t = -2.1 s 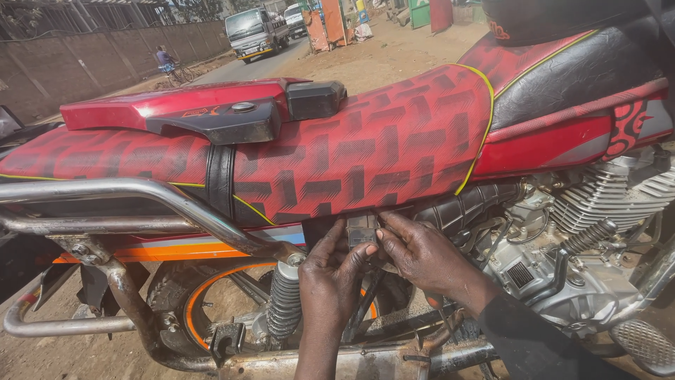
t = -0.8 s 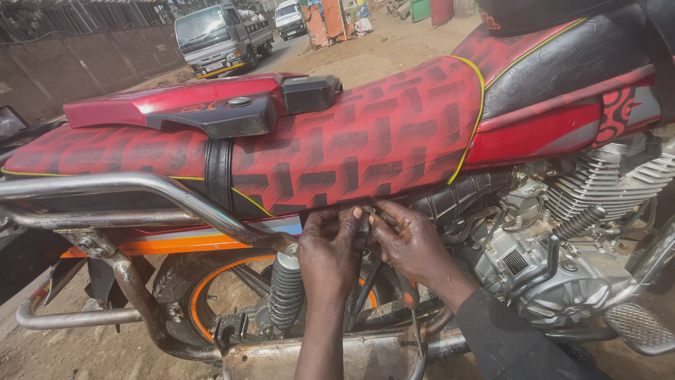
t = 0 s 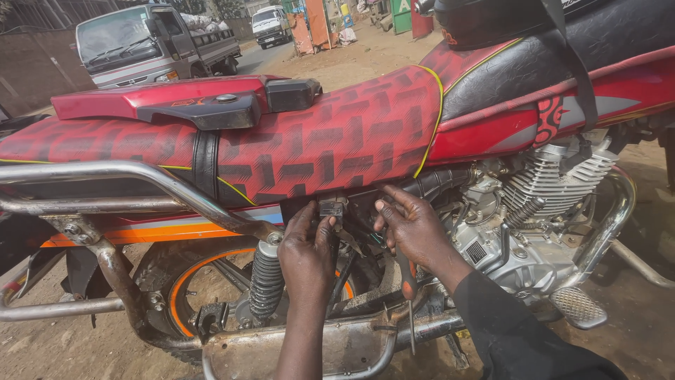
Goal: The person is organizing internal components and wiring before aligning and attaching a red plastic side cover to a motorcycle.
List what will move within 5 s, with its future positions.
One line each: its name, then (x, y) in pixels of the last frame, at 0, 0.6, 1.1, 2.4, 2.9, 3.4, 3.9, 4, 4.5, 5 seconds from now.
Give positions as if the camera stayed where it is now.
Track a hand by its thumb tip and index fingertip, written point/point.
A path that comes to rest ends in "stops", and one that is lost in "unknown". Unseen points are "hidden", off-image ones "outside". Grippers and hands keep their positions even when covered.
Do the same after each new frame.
red plastic side cover: (185, 100) (185, 100) (185, 100) (174, 104) (180, 96) (299, 161) (376, 226) (378, 254) (378, 257) (381, 249)
orange and black screwdriver: (408, 287) (397, 290) (355, 304) (375, 142) (383, 143) (478, 252) (493, 299) (495, 289) (475, 287) (462, 287)
left hand: (329, 219)/(313, 202) (397, 306)/(380, 281) (390, 316)/(348, 268) (211, 100)/(161, 126) (240, 96)/(224, 95) (433, 223)/(416, 202) (452, 275)/(443, 261) (446, 289)/(435, 269) (351, 297)/(319, 277) (339, 271)/(317, 256)
right hand: (379, 205)/(377, 183) (391, 216)/(391, 193) (424, 288)/(420, 254) (334, 100)/(348, 100) (347, 97)/(363, 99) (442, 204)/(443, 179) (462, 273)/(463, 249) (463, 282)/(465, 262) (444, 281)/(453, 243) (434, 283)/(434, 268)

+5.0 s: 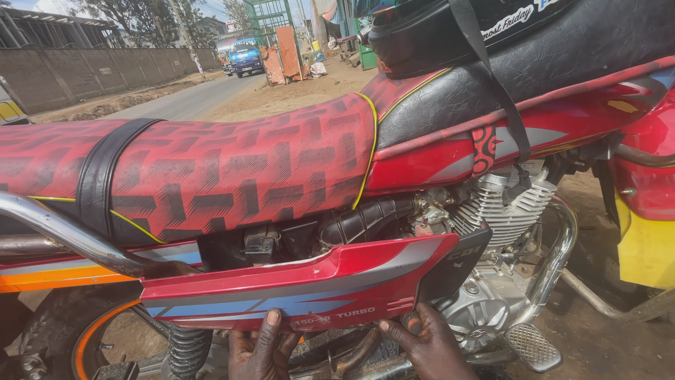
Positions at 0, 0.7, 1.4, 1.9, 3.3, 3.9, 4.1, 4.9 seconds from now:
red plastic side cover: (327, 285) (354, 261) (355, 247) (356, 246) (338, 247) (330, 246) (331, 245) (325, 248)
orange and black screwdriver: (415, 326) (432, 312) (421, 329) (419, 334) (431, 332) (422, 336) (421, 334) (426, 317)
left hand: (274, 314)/(253, 296) (314, 290)/(297, 273) (321, 274)/(311, 264) (317, 274)/(310, 264) (347, 305)/(325, 290) (399, 297)/(397, 293) (398, 295)/(399, 300) (398, 295)/(394, 306)
right hand: (384, 322)/(385, 304) (407, 302)/(411, 280) (400, 286)/(409, 288) (402, 285)/(422, 300) (403, 295)/(403, 271) (402, 293)/(404, 287) (401, 294)/(402, 285) (405, 296)/(402, 277)

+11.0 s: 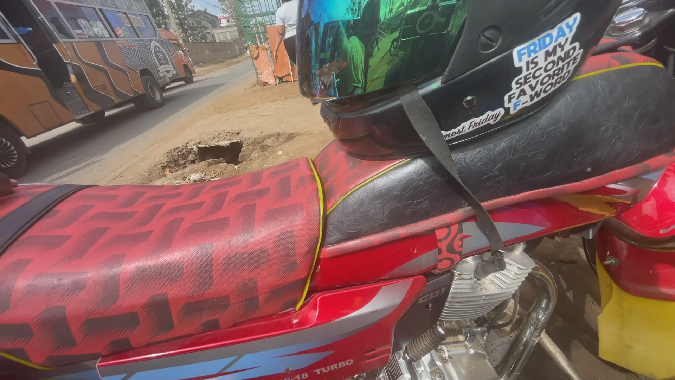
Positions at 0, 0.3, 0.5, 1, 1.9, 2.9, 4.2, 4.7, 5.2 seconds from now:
red plastic side cover: hidden (281, 338) (277, 334) (278, 328) (283, 330) (277, 332) (263, 326) (274, 323) (280, 338)
key with black head: hidden (539, 354) outside outside outside (358, 379) (350, 378) outside outside
right hand: (669, 85)/(672, 80) (523, 357)/(519, 316) outside outside outside outside/(350, 379) outside/(349, 372) outside outside

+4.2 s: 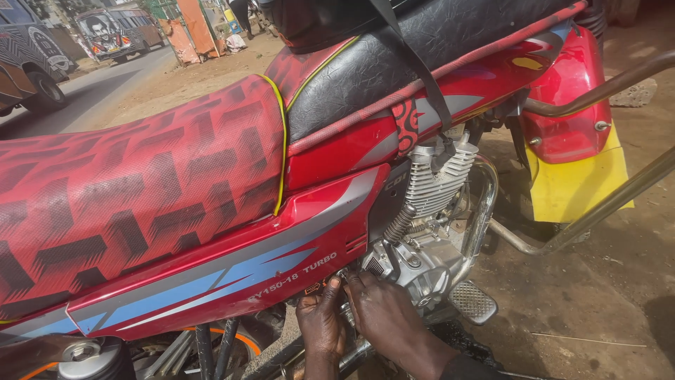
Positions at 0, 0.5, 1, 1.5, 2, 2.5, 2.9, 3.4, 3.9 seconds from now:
red plastic side cover: (253, 259) (263, 253) (274, 255) (270, 260) (274, 266) (276, 254) (276, 254) (271, 264) (270, 264)
key with black head: (346, 280) (373, 325) (371, 287) (318, 230) (334, 230) (330, 224) (323, 228) (315, 236) (325, 229)
left hand: (340, 280)/(337, 298) (339, 280)/(327, 269) (327, 312)/(312, 306) (246, 269)/(126, 249) (242, 272)/(123, 253) (231, 234)/(151, 192) (197, 244)/(131, 206) (71, 333)/(42, 317) (49, 349)/(57, 332)
right hand: (348, 290)/(345, 277) (374, 334)/(369, 319) (372, 296)/(362, 282) (313, 245)/(304, 227) (343, 236)/(334, 225) (341, 243)/(331, 223) (332, 246)/(322, 228) (326, 251)/(317, 218) (333, 247)/(320, 225)

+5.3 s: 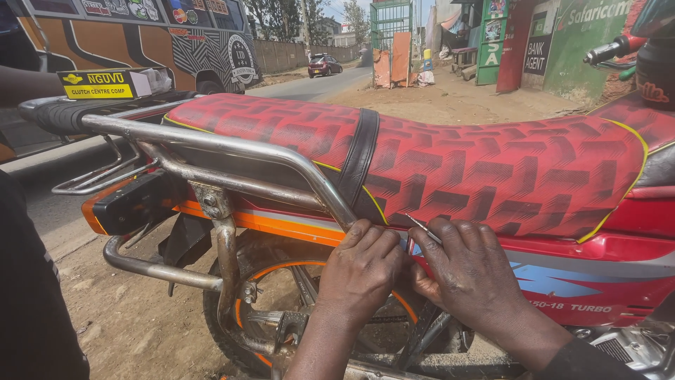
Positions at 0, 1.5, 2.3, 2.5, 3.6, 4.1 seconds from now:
red plastic side cover: (554, 277) (544, 266) (546, 269) (547, 266) (524, 264) (510, 270)
key with black head: (424, 229) (429, 227) (427, 234) (456, 246) (535, 244) hidden
left hand: (400, 242)/(396, 254) (400, 246)/(392, 251) (397, 246)/(398, 244) (400, 251)/(398, 244) (449, 245)/(426, 223) (415, 274)/(414, 227)
right hand: (414, 259)/(415, 223) (411, 259)/(411, 227) (410, 260)/(412, 229) (420, 269)/(434, 238) (500, 256)/(515, 234) (646, 280)/outside

